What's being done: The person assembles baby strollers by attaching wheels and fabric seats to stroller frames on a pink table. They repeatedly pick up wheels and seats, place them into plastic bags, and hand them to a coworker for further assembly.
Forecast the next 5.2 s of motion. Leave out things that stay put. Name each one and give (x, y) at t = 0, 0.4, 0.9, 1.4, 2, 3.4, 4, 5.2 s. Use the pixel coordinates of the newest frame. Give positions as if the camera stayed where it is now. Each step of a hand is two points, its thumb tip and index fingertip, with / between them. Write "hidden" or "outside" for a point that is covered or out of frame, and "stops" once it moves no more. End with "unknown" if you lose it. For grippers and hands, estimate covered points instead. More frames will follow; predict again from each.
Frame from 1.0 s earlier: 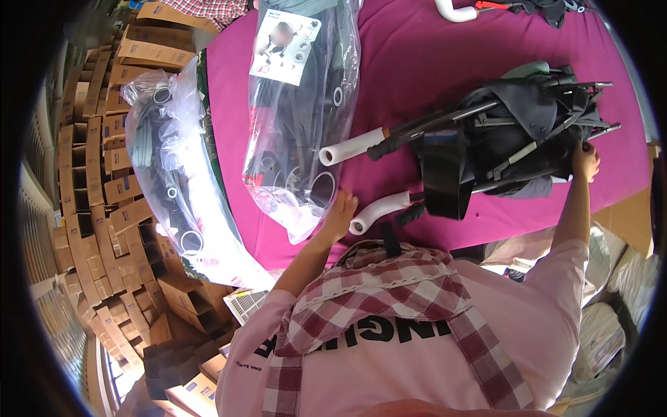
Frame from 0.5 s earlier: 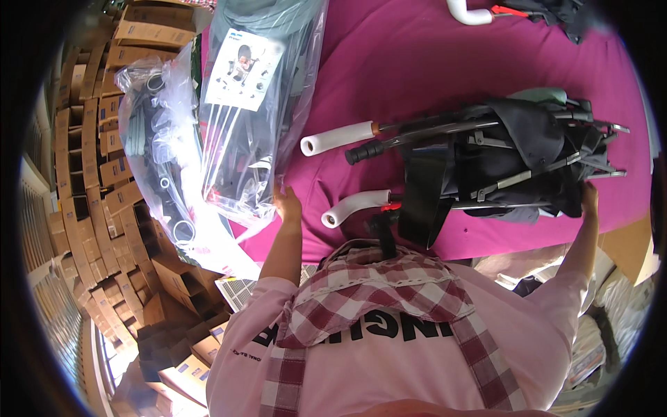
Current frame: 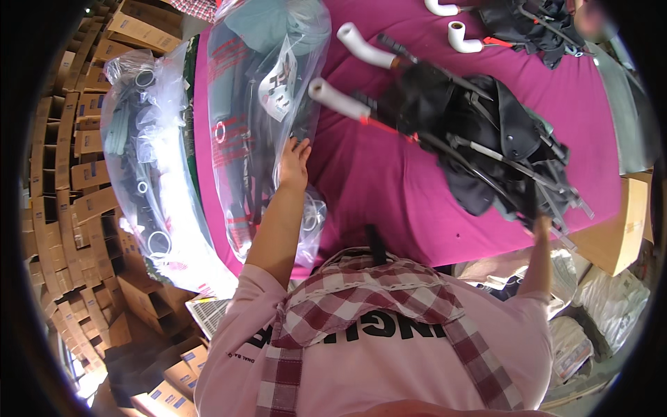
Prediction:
folded black stroller with white handles: (469, 130) (441, 136) (379, 121) (366, 135) stops
stroller in clear plastic bag with label: (266, 127) (263, 141) stops
grey-green fabric stroller canopy: hidden hidden (229, 324) (229, 324) (245, 326) (187, 348) (169, 249) (119, 311)
left hand: (287, 141)/(291, 141) (338, 219)/(348, 200) (222, 243)/(224, 232) (231, 315)/(233, 310) (270, 331)/(270, 333) (189, 351)/(185, 352) (231, 283)/(226, 278) (169, 338)/(168, 326)
right hand: (540, 209)/(536, 207) (410, 208)/(423, 205) (347, 160)/(360, 148) (192, 283)/(184, 282) (205, 279)/(190, 276) (215, 314)/(213, 307) (270, 259)/(273, 229) (263, 216)/(277, 190)

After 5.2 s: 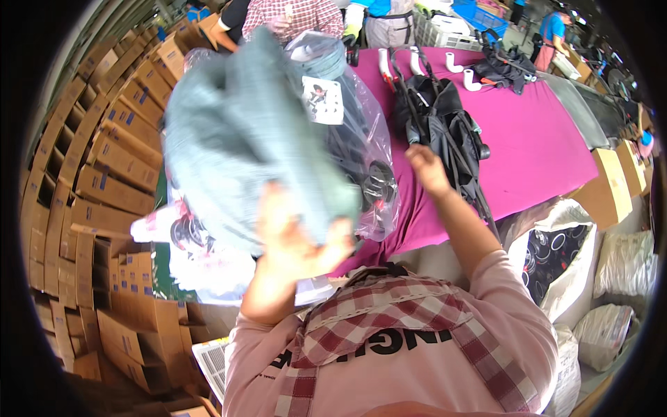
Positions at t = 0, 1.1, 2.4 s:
grey-green fabric stroller canopy: (255, 146) (396, 144) (477, 154)
left hand: (343, 222)/(328, 217) (343, 191)/(333, 192) (402, 189)/(384, 173)
right hand: (411, 150)/(409, 145) (442, 155)/(428, 159) (512, 168)/(512, 149)

